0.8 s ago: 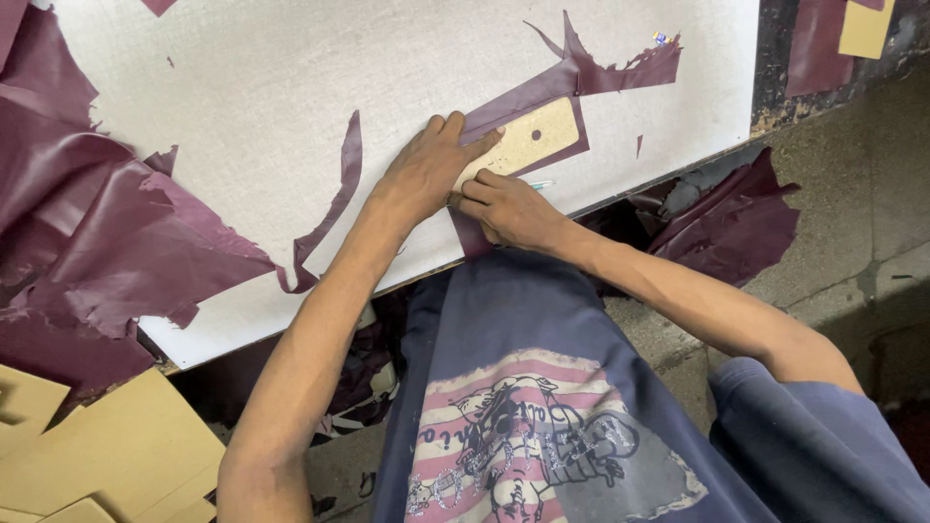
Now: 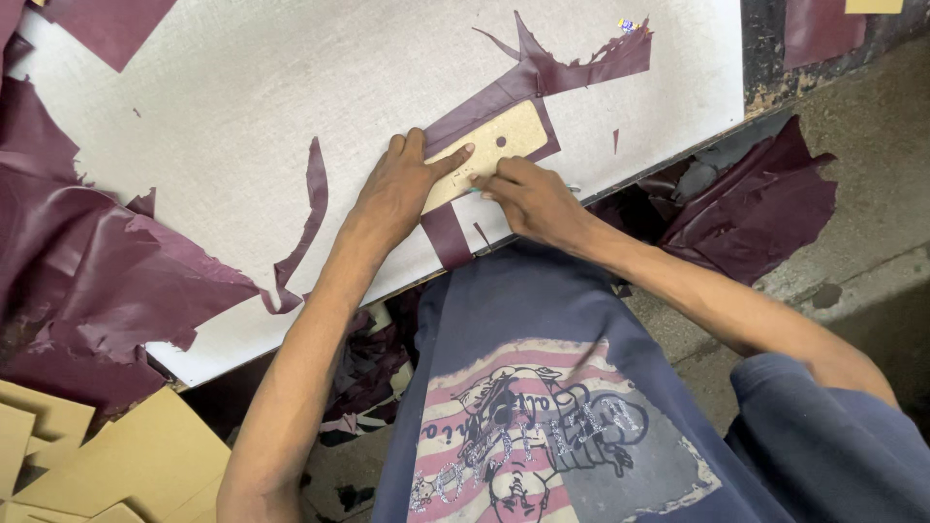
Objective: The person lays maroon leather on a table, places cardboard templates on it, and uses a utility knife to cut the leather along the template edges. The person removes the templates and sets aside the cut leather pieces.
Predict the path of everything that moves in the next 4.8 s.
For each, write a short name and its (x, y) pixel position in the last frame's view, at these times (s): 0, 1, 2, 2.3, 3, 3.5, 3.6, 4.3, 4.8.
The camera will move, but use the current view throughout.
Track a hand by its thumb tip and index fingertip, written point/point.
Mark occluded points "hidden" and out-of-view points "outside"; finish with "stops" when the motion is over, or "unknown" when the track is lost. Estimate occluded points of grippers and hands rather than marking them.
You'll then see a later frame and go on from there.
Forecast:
rounded cardboard template with hole: (487, 153) (484, 159) (490, 158) (494, 153) (606, 196) outside outside stops
teal utility knife: (567, 189) (577, 155) (552, 161) (582, 149) (649, 122) (745, 39) outside outside outside
ragged maroon leather offcut: (546, 76) (546, 76) (546, 76) (546, 76) (551, 67) (641, 14) (638, 18) (632, 49) (469, 299)
small cut maroon leather piece: (480, 119) (473, 129) (482, 126) (479, 123) (595, 204) outside outside stops
left hand: (422, 186)/(471, 155) (429, 211)/(451, 174) (421, 191)/(477, 155) (441, 186)/(481, 142) (630, 191)/(631, 169) outside outside (586, 94)/(610, 59) (448, 311)/(446, 305)
right hand: (497, 199)/(474, 184) (541, 161)/(548, 146) (504, 209)/(477, 196) (607, 149)/(581, 134) (651, 137)/(645, 126) (743, 48)/(727, 41) outside outside outside

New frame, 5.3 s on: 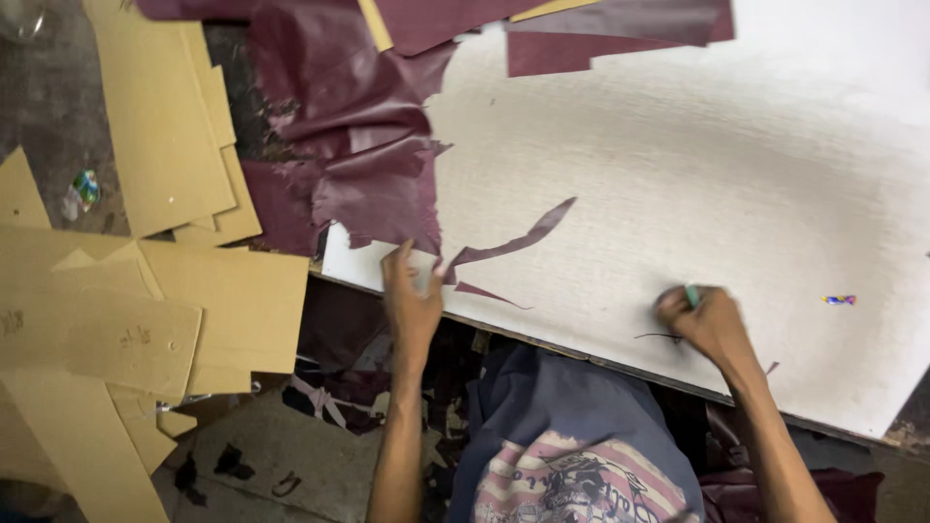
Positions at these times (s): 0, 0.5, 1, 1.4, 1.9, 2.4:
teal utility knife: (692, 296) (479, 151) (516, 60) (811, 365) (873, 327) (762, 228)
large ragged maroon leather hide: (363, 131) (395, 193) (409, 172) (651, 182) (667, 200) (663, 206)
left hand: (448, 276)/(428, 250) (511, 361)/(507, 357) (423, 297)/(424, 311) (497, 216)/(480, 196) (515, 226)/(501, 228) (649, 264)/(644, 255)
right hand: (661, 315)/(665, 322) (456, 155)/(484, 163) (492, 75)/(520, 82) (797, 325)/(781, 344) (810, 308)/(849, 327) (761, 220)/(760, 196)

